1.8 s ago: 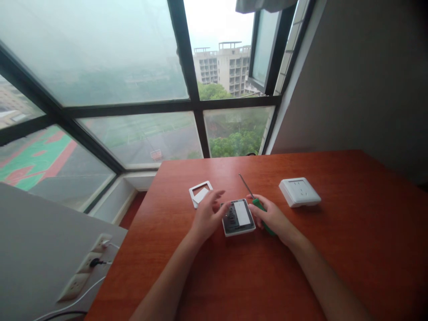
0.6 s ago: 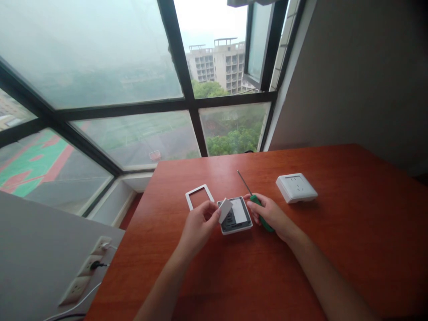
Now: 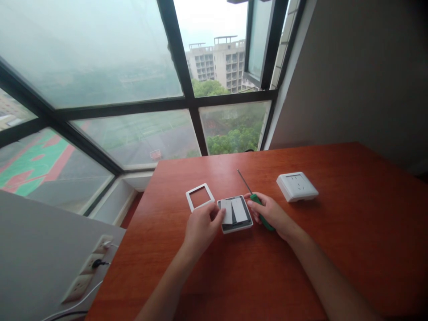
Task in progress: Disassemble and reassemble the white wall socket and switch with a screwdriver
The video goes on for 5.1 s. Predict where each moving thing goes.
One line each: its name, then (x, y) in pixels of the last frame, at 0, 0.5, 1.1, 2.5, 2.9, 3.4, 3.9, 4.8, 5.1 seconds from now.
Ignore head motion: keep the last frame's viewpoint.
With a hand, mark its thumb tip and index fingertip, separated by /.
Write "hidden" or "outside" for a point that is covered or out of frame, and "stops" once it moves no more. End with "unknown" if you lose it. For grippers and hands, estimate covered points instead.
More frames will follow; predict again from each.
green-handled screwdriver: (254, 197) (249, 192) (244, 198) (242, 194) (244, 195) (245, 197) (245, 199) (242, 194) (242, 194)
left hand: (224, 210)/(219, 220) (225, 212)/(219, 210) (226, 212)/(222, 200) (228, 215)/(223, 199) (229, 214)/(224, 200) (230, 215)/(225, 201) (230, 220)/(224, 200) stops
right hand: (247, 201)/(244, 198) (240, 207)/(244, 195) (236, 214)/(241, 194) (235, 201)/(242, 200) (234, 210)/(240, 195) (234, 212)/(242, 195) (233, 220)/(242, 192) (233, 207)/(238, 199) (232, 204)/(239, 198)

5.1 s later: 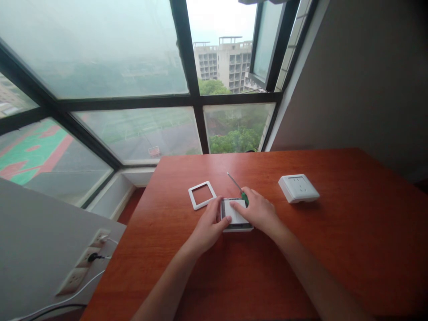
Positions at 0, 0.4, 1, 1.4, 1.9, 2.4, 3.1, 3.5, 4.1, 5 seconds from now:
left hand: (229, 217)/(225, 198) (229, 217)/(225, 198) (229, 204)/(228, 198) (229, 203)/(229, 200) (234, 221)/(229, 200) (233, 212)/(230, 200) (231, 209)/(231, 202) (227, 202)/(228, 203) (228, 202)/(230, 204) (232, 213)/(232, 203)
right hand: (234, 202)/(241, 197) (233, 200)/(240, 196) (243, 199)/(245, 198) stops

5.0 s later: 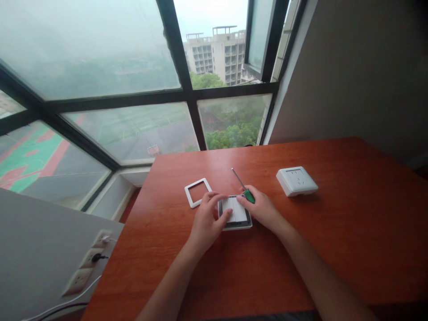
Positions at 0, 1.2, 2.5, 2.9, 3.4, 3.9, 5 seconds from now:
left hand: (230, 209)/(229, 199) (234, 222)/(231, 200) (230, 215)/(230, 198) (227, 212)/(230, 198) (230, 216)/(227, 198) (229, 216)/(227, 198) (228, 210)/(227, 198)
right hand: (239, 197)/(240, 193) (239, 197)/(240, 193) (236, 202)/(241, 191) (235, 212)/(240, 194) (235, 214)/(240, 194) (233, 219)/(240, 196) (233, 212)/(239, 198)

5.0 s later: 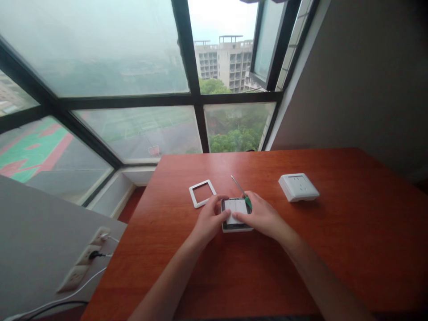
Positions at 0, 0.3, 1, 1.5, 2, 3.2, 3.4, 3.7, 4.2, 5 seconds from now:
green-handled screwdriver: (246, 198) (245, 197) (257, 194) (258, 195) (258, 196) (259, 201) (256, 206) (280, 197) (315, 217) (297, 204)
white wall switch body: (237, 215) (237, 214) (236, 215) (236, 215) (237, 215) (236, 216) (237, 214) (256, 196) (274, 188) (272, 188)
white rectangular switch rocker: (231, 211) (230, 211) (230, 212) (230, 212) (232, 213) (229, 214) (231, 212) (251, 194) (269, 186) (268, 186)
white square cover frame: (203, 193) (203, 193) (204, 193) (224, 202) (237, 212) (236, 214) (237, 212) (256, 195) (274, 186) (273, 186)
left hand: (230, 212)/(229, 200) (231, 211)/(229, 200) (207, 203)/(203, 183) (224, 215)/(224, 188) (238, 233)/(240, 201) (231, 235)/(227, 197) (232, 230)/(231, 197) (255, 211)/(251, 185) (272, 202)/(266, 177) (234, 201)/(239, 197)
right hand: (235, 214)/(241, 201) (236, 214)/(241, 200) (250, 199)/(250, 195) (251, 199)/(251, 194) (250, 200)/(250, 194) (251, 207)/(250, 200) (251, 212)/(249, 202) (274, 200)/(273, 193) (316, 223)/(309, 214) (300, 210)/(289, 206)

